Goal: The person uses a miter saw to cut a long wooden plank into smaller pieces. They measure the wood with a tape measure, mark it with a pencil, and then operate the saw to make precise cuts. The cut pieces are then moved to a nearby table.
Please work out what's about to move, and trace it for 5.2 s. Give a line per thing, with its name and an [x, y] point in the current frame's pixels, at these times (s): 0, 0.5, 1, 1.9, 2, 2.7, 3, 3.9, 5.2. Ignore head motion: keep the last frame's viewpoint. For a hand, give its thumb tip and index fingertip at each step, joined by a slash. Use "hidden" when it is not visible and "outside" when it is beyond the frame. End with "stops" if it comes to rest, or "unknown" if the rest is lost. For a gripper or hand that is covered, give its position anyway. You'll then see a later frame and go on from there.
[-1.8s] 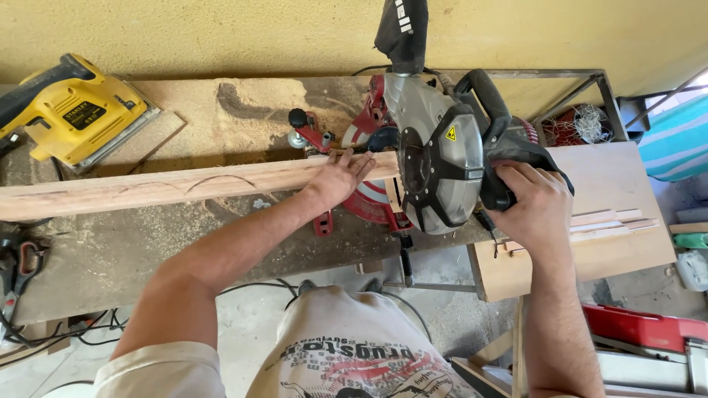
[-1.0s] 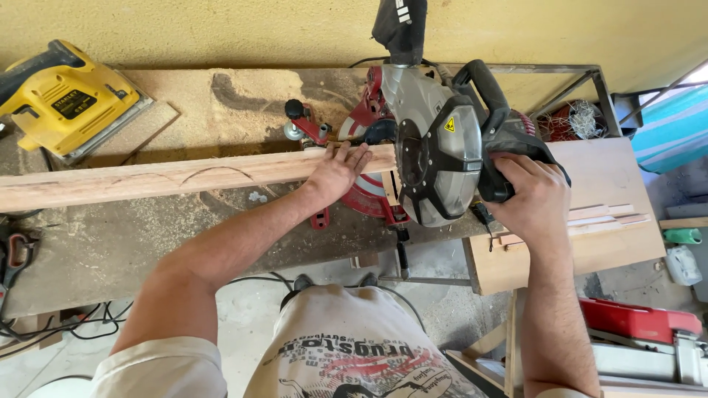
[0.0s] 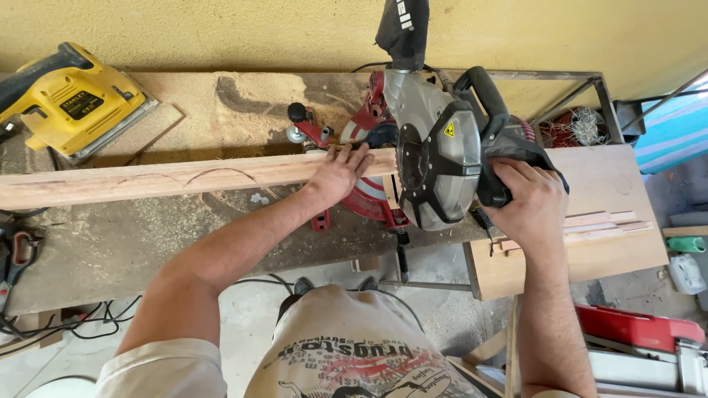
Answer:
red and silver miter saw: [447, 153] [458, 124] [483, 84] stops
long pale wooden plank: [194, 177] [202, 177] [217, 177] [222, 176] [225, 176] [235, 175] [246, 173] [241, 174] [226, 175]
red hold-down clamp with black knob: [305, 125] [305, 125] [305, 125] [305, 125] [305, 126] [303, 137] [302, 133] [300, 135] [351, 147]
left hand: [351, 177]/[369, 160] [343, 176]/[371, 157] [345, 171]/[369, 164] [357, 166]/[359, 155] [348, 133]/[343, 129] [333, 138]/[319, 132] [347, 141]/[320, 132] [334, 136]/[329, 128] [341, 141]/[333, 126]
right hand: [484, 186]/[489, 169] [510, 102]/[533, 100] [536, 86]/[557, 70] [373, 175]/[365, 145] stops

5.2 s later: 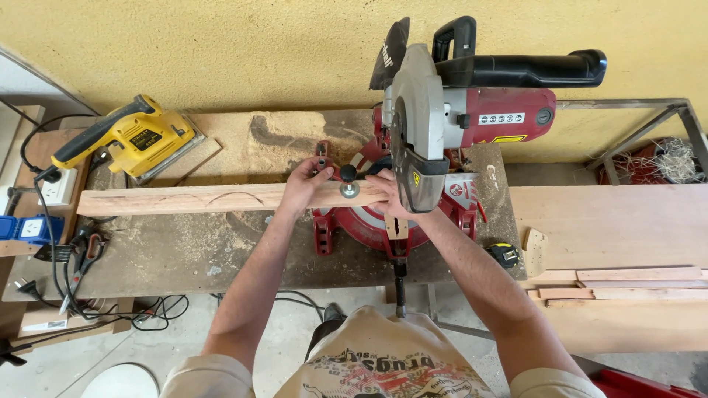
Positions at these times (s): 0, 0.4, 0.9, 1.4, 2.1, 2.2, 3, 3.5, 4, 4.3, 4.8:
left hand: [334, 171]/[329, 158] [332, 171]/[328, 161] [329, 173]/[327, 163] [318, 178]/[317, 182] [321, 183]/[311, 180] [321, 183]/[310, 180] [350, 186]/[345, 178] [369, 153]/[361, 175] [367, 153]/[362, 172] [374, 172]/[359, 185] [380, 173]/[363, 182]
right hand: [372, 205]/[364, 178] [373, 206]/[364, 179] [373, 206]/[364, 179] [372, 206]/[363, 180] [371, 205]/[363, 180] [371, 205]/[362, 180] [372, 206]/[364, 180] [366, 206]/[367, 184] [367, 208]/[366, 182] [368, 208]/[364, 185] [353, 210]/[366, 180]

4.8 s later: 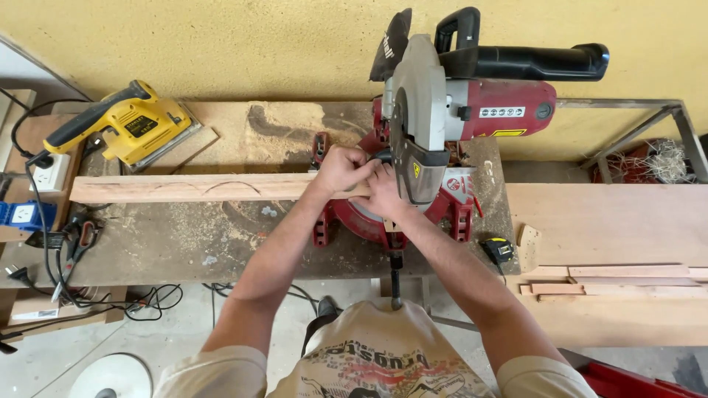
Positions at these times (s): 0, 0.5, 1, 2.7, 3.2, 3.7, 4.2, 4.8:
red and silver miter saw: [446, 109] [446, 109] [446, 109] [446, 109] [441, 128] [424, 163] [430, 179] [433, 165]
left hand: [378, 163]/[361, 172] [330, 200]/[310, 169] [328, 202]/[315, 174] [347, 202]/[313, 169] [347, 208]/[312, 171] [348, 208]/[313, 174] [347, 205]/[317, 173] [348, 203]/[319, 170]
right hand: [350, 201]/[363, 170] [342, 200]/[362, 171] [339, 198]/[359, 169] [477, 103]/[489, 67] [476, 114]/[490, 113] [450, 200]/[470, 188] [453, 218]/[471, 206] [459, 207]/[486, 196]

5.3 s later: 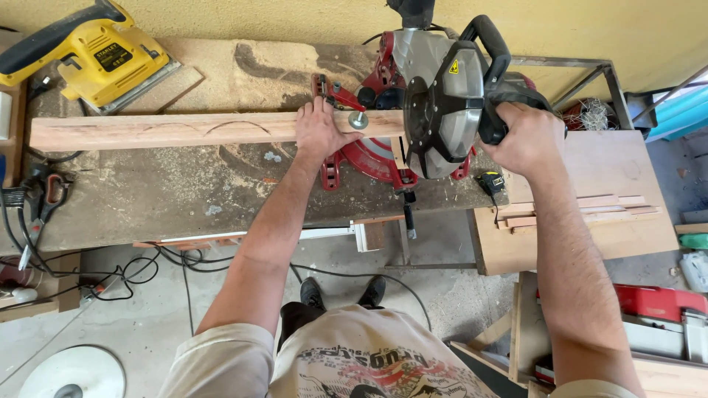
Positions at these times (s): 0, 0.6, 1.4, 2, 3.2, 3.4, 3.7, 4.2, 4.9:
red and silver miter saw: [454, 99] [451, 105] [444, 112] [442, 116] [387, 35] stops
small wooden offcut: hidden hidden hidden hidden [450, 125] [427, 121] [417, 126] [483, 127] [469, 130]
left hand: [361, 142]/[326, 109] [362, 141]/[327, 109] [361, 142]/[326, 110] [360, 142]/[325, 110] [364, 138]/[321, 99] [365, 183]/[338, 156] [367, 247]/[353, 234] [402, 255]/[395, 243] [481, 333]/[490, 296]
right hand: [484, 140]/[500, 125] [481, 147]/[492, 135] [470, 155]/[484, 140] [463, 168]/[475, 152] [479, 103]/[477, 96] [432, 132]/[428, 126] [421, 133]/[422, 129] [481, 135]/[483, 128] [529, 344]/[486, 311]

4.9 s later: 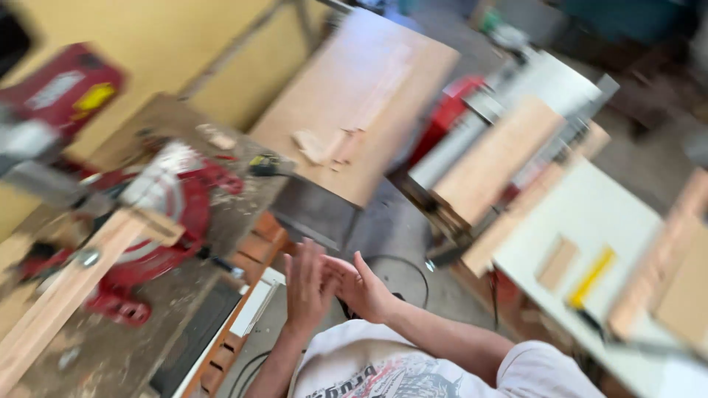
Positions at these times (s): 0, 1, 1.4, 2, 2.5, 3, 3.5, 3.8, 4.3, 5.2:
wooden plank with dark grain marks: [658, 252] [703, 271] [701, 262] outside outside outside outside outside [63, 390] [500, 303]
yellow and black tape measure: [263, 166] [263, 166] [263, 166] [263, 166] [263, 166] [263, 166] [263, 166] [263, 166] [259, 169] [463, 377]
left hand: [336, 279]/[317, 248] [528, 366]/[527, 378] [557, 386]/[556, 397] [587, 390]/outside [667, 331]/[637, 304] [504, 379]/[501, 375] outside outside [229, 385]/[229, 375] [444, 356]/[444, 350]
right hand: [355, 256]/[315, 266] [635, 304]/[650, 321] [618, 295]/[637, 306] [657, 310]/[662, 311] [624, 357]/[650, 331] outside/[526, 348] [396, 363]/[379, 341] [302, 245]/[303, 235] [264, 180]/[258, 161] [444, 369]/[458, 346]

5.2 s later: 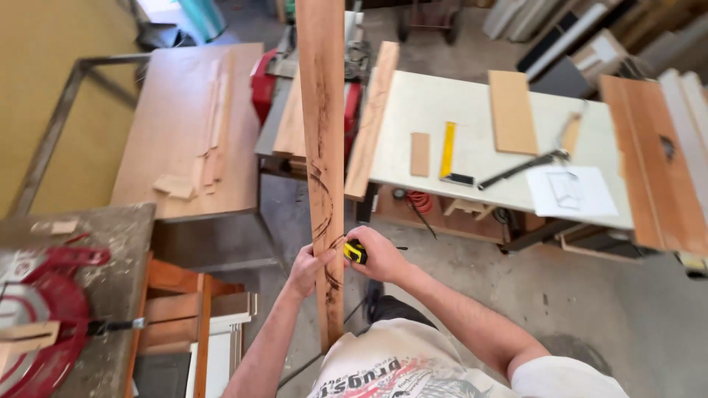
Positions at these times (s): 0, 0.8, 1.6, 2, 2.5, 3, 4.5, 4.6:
wooden plank with dark grain marks: [325, 177] [470, 122] [510, 138] [506, 80] [465, 51] [517, 102] [634, 157] [646, 155]
yellow and black tape measure: [355, 252] [580, 290] [548, 196] [577, 235] [574, 236] [594, 234] [664, 227] [661, 221]
left hand: [337, 250]/[339, 247] [465, 147]/[460, 156] [514, 159]/[497, 166] [491, 73]/[483, 87] [462, 58]/[452, 74] [527, 121]/[503, 116] [631, 140]/[618, 146] [638, 113]/[638, 126]
right hand: [350, 261]/[345, 236] [561, 291]/[560, 275] [527, 201]/[530, 184] [555, 238]/[557, 220] [554, 239]/[559, 223] [572, 235]/[579, 223] [648, 229]/[645, 226] [643, 224]/[640, 220]

